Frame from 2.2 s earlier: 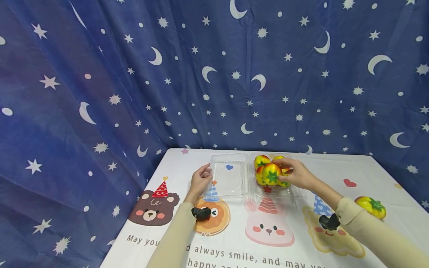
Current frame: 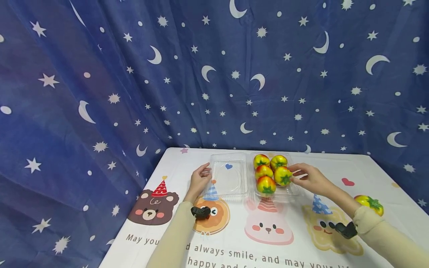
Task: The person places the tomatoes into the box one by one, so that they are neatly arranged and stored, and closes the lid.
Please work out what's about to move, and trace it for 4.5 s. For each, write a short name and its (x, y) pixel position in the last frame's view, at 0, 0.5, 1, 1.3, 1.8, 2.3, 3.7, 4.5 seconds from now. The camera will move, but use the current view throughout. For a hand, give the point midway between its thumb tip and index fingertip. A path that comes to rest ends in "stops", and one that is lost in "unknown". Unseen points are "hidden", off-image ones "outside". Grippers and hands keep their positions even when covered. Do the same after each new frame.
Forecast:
yellow-red tomato: (369, 206) (369, 206) (369, 206) (369, 206) (365, 206) (363, 206) (334, 187) (310, 175)
right hand: (289, 174) (330, 179) (371, 189) (371, 196) (367, 197) (367, 199) (335, 181) (311, 168)

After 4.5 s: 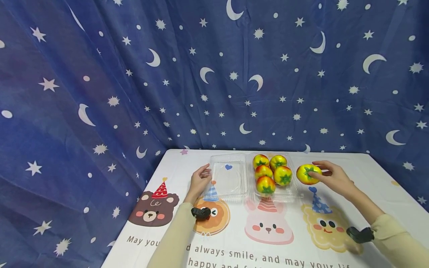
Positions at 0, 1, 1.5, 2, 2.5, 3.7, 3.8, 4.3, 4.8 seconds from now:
yellow-red tomato: (309, 174) (292, 179) (287, 184) stops
right hand: (310, 167) (291, 174) (285, 179) (285, 183) (289, 177) stops

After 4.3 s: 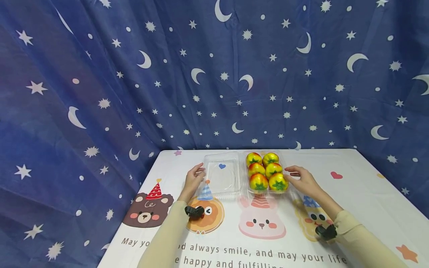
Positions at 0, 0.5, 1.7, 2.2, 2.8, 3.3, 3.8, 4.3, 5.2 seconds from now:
clear plastic box's hinged lid: (221, 174) (221, 172) (221, 164) (226, 159) (230, 157) (233, 156) (237, 155) (240, 155) (244, 156)
left hand: (203, 168) (202, 166) (204, 148) (213, 138) (218, 135) (222, 132) (229, 129) (235, 128) (240, 127)
right hand: (283, 173) (282, 172) (285, 173) (291, 176) stops

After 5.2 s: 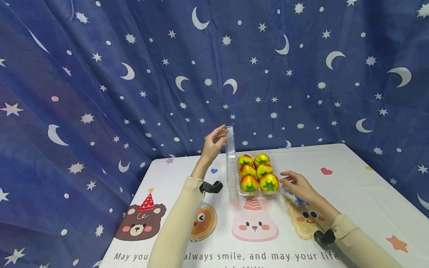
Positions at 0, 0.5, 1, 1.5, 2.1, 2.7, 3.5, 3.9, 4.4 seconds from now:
clear plastic box's hinged lid: (231, 159) (233, 160) (235, 159) (236, 159) (238, 159) (240, 160) (243, 160) (246, 160) (249, 161)
left hand: (225, 131) (223, 131) (223, 134) (225, 135) (232, 139) (236, 143) (241, 147) (243, 151) (247, 153)

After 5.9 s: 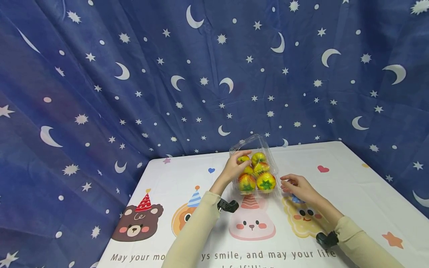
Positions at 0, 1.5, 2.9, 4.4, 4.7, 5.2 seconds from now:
left hand: (250, 156) (254, 158) (256, 159) (261, 165) stops

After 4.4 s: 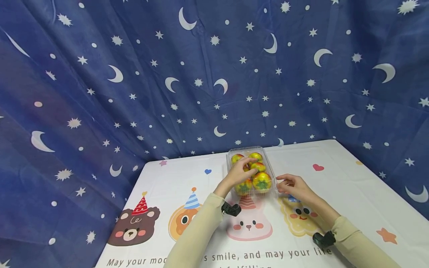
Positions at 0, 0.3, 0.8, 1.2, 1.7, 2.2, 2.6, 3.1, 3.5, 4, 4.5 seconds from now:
right hand: (276, 182) (275, 182) (274, 180) (275, 180) (275, 179) (275, 178) (275, 180) (276, 172) (273, 160) (269, 153) (264, 151)

